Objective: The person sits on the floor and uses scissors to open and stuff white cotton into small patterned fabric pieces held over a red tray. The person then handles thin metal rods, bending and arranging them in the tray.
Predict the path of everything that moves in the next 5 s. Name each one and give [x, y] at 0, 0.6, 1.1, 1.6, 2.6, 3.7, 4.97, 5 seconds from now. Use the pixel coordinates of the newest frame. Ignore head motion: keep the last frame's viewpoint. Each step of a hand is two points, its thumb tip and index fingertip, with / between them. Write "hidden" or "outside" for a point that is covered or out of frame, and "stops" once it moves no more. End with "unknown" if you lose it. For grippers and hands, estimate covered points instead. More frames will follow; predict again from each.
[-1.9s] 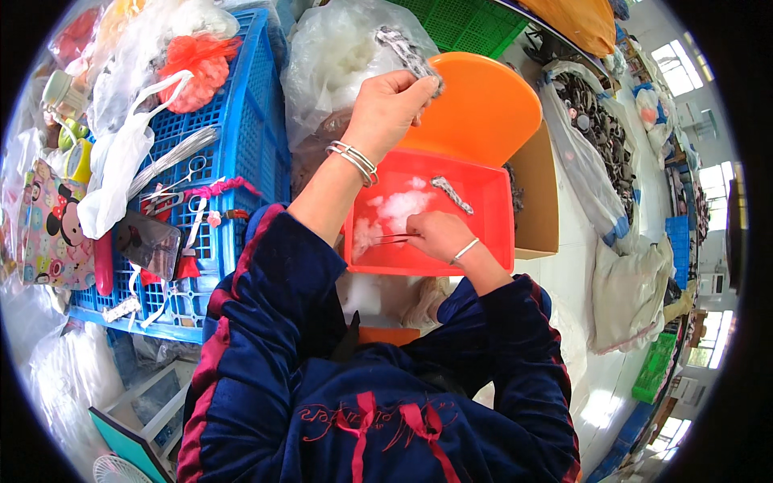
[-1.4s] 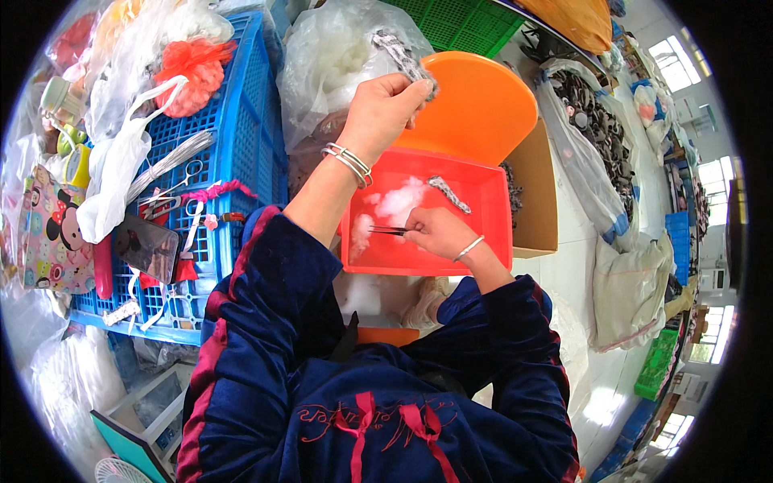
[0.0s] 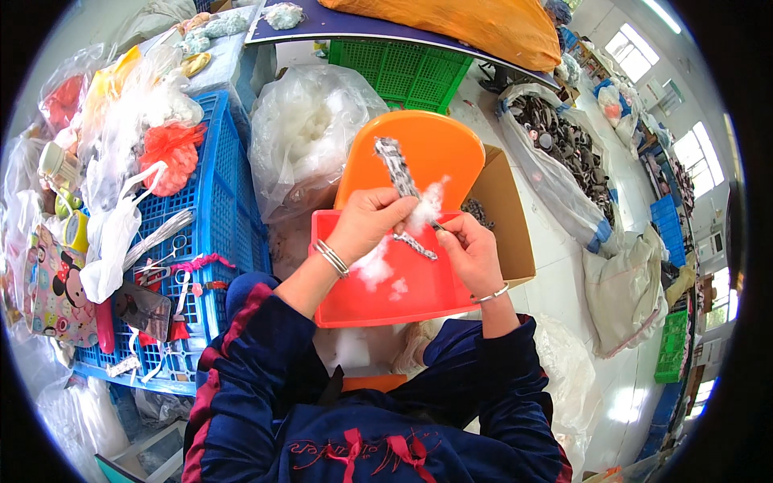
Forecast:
metal tweezers: [437, 227] [427, 220] [426, 223] [426, 222] [428, 226] [510, 196] [426, 242] [425, 241]
grey spotted fabric tube: [397, 170] [380, 167] [396, 174] [402, 190] [410, 205] [453, 226] hidden hidden
wispy white cotton tuft: [426, 208] [411, 190] [429, 199] [434, 210] [433, 226] hidden hidden hidden
left hand: [411, 200]/[407, 217] [401, 188]/[399, 205] [414, 200]/[414, 216] [412, 200]/[408, 217] [420, 213]/[420, 228] [427, 245]/[416, 262] [405, 201]/[403, 217] [405, 201]/[404, 216]
right hand: [440, 235]/[444, 234] [434, 233]/[436, 231] [431, 229]/[431, 230] [428, 231]/[431, 231] [426, 231]/[428, 237] [484, 203]/[480, 210] [430, 251]/[438, 251] [430, 251]/[438, 250]

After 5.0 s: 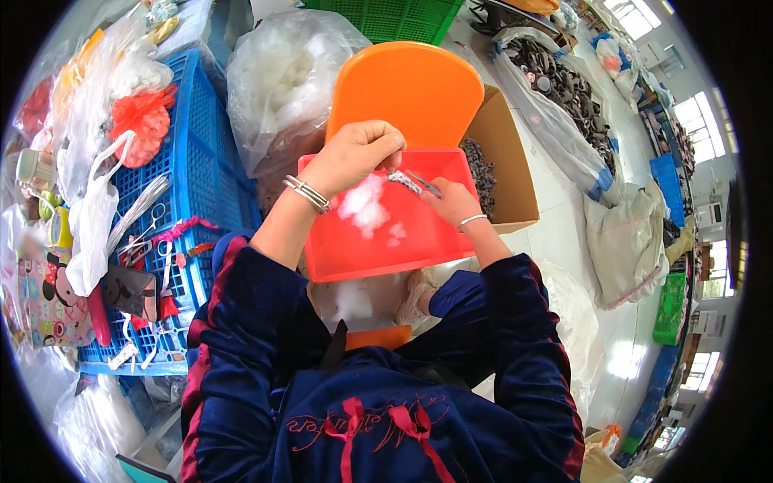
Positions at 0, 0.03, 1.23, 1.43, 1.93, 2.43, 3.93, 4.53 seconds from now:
metal tweezers: [424, 184] [423, 183] [422, 180] [445, 170] [442, 168] [437, 166] [453, 156] [436, 154]
grey spotted fabric tube: [406, 182] [406, 182] [404, 173] [422, 140] [421, 150] [392, 111] [425, 119] [393, 106]
left hand: [398, 137]/[398, 155] [399, 137]/[398, 154] [394, 151]/[389, 163] [403, 171]/[400, 177] [422, 179]/[408, 195] [408, 146]/[406, 157] [420, 154]/[423, 161] [409, 148]/[415, 146]
right hand: [428, 194]/[437, 193] [428, 193]/[437, 192] [438, 188]/[440, 189] [455, 182]/[455, 189] [454, 180]/[451, 186] [453, 181]/[449, 185] [435, 175]/[436, 165] [450, 172]/[449, 171]

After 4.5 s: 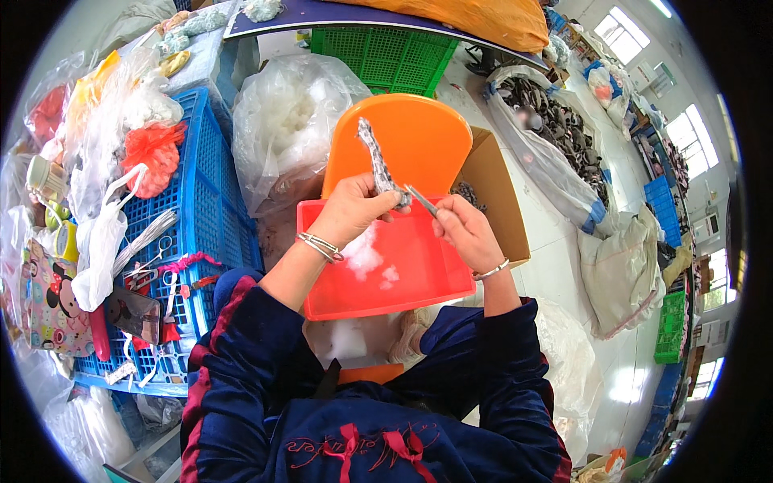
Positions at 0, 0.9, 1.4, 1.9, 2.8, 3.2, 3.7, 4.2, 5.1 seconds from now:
metal tweezers: [424, 202] [425, 212] [424, 213] [424, 220] [403, 204] [404, 204] [404, 198] [380, 241] [466, 180]
grey spotted fabric tube: [379, 164] [379, 161] [378, 161] [384, 168] [368, 151] [370, 152] [371, 154] [336, 138] [403, 240]
large white cotton wad: [361, 254] [361, 254] [361, 254] [361, 254] [361, 254] [361, 254] [361, 254] [361, 254] [438, 219]
left hand: [398, 198]/[404, 195] [393, 196]/[402, 194] [396, 199]/[390, 208] [402, 204]/[394, 215] [387, 177]/[400, 189] [395, 183]/[402, 192] [393, 177]/[394, 192] [360, 152]/[361, 166] [385, 255]/[381, 254]
right hand: [437, 219]/[437, 217] [442, 225]/[447, 226] [442, 228]/[448, 228] [437, 230]/[444, 231] [411, 220]/[413, 223] [408, 215]/[409, 219] [410, 210]/[409, 213] [380, 257]/[384, 241] [451, 212]/[442, 198]

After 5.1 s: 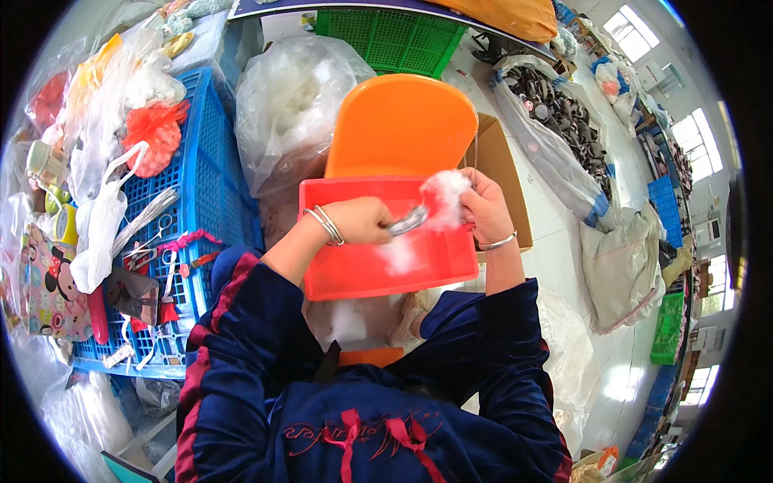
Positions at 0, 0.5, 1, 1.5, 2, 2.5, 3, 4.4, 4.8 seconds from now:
metal tweezers: [472, 163] [440, 175] [433, 176] [435, 187] [424, 188] [414, 186] [416, 190] hidden hidden
grey spotted fabric tube: [407, 221] [407, 154] [391, 133] [370, 124] [370, 131] [375, 134] [391, 160] [393, 163] [401, 173]
large white cotton wad: [444, 197] [428, 195] [410, 178] [406, 177] [405, 181] [407, 179] [408, 193] [418, 197] [419, 200]
left hand: [388, 236]/[384, 235] [412, 184]/[416, 192] [394, 167]/[397, 173] [386, 149]/[392, 159] [394, 156]/[394, 174] [397, 160]/[407, 173] [408, 171]/[415, 182] [411, 175]/[414, 188] [412, 177]/[415, 188]
right hand: [456, 194]/[447, 180] [424, 199]/[431, 183] [449, 193]/[452, 187] [445, 199]/[450, 200] [435, 199]/[439, 200] [420, 194]/[422, 199] [418, 194]/[419, 201] [424, 202]/[424, 201] [429, 201]/[428, 202]

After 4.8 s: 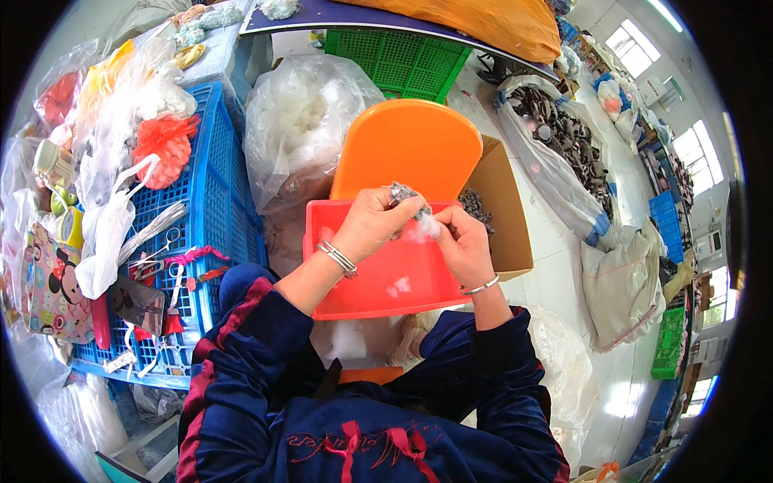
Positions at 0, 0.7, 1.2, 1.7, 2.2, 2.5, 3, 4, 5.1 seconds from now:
metal tweezers: hidden [430, 215] [424, 215] [443, 197] [513, 189] [510, 188] [504, 190] [493, 186] [425, 273]
grey spotted fabric tube: [407, 198] [408, 198] [383, 173] [423, 239] [458, 224] [449, 212] [453, 213] [439, 203] [381, 211]
large white cotton wad: [424, 227] [419, 226] [397, 201] hidden hidden hidden hidden hidden hidden
small white cotton tuft: [399, 286] [399, 286] [399, 286] [399, 286] [399, 286] [399, 286] [399, 286] [399, 286] [421, 286]
left hand: [417, 202]/[420, 212] [405, 190]/[411, 201] [396, 178]/[402, 189] [429, 235]/[425, 253] [432, 229]/[435, 233] [419, 214]/[420, 219] [424, 224]/[423, 225] [420, 211]/[425, 199] [400, 189]/[404, 195]
right hand: [433, 226]/[432, 226] [433, 224]/[431, 222] [434, 225]/[433, 228] [429, 219]/[429, 223] [492, 198]/[489, 203] [487, 199]/[483, 202] [477, 198]/[474, 200] [468, 201]/[463, 203] [433, 276]/[437, 274]

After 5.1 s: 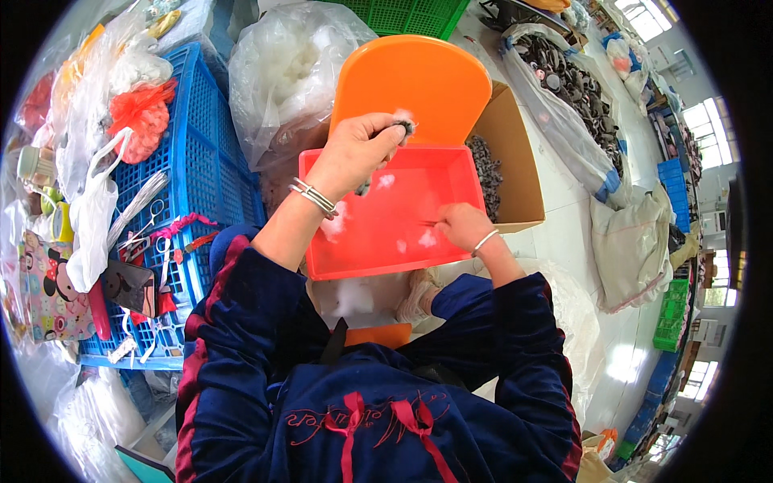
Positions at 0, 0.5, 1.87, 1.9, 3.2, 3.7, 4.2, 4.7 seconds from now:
metal tweezers: [431, 223] [440, 230] [448, 182] [449, 181] [452, 176] [458, 175] [449, 179] [455, 170]
grey spotted fabric tube: [380, 157] [382, 167] [390, 190] [389, 189] [395, 179] [381, 178] [385, 191] [381, 180]
small white cotton tuft: [428, 238] [423, 232] [432, 175] [432, 174] [429, 168] [430, 164] [430, 171] [422, 154]
left hand: [400, 131]/[405, 138] [407, 151]/[409, 155] [426, 165]/[430, 172] [424, 163]/[427, 171] [412, 143]/[432, 152] [409, 145]/[416, 155] [425, 159]/[432, 169] [407, 141]/[414, 152]
right hand: [440, 227]/[445, 224] [454, 227]/[457, 224] [454, 189]/[457, 185] [457, 189]/[460, 184] [466, 187]/[470, 183] [474, 187]/[478, 183] [460, 189]/[465, 185] [475, 186]/[479, 179]

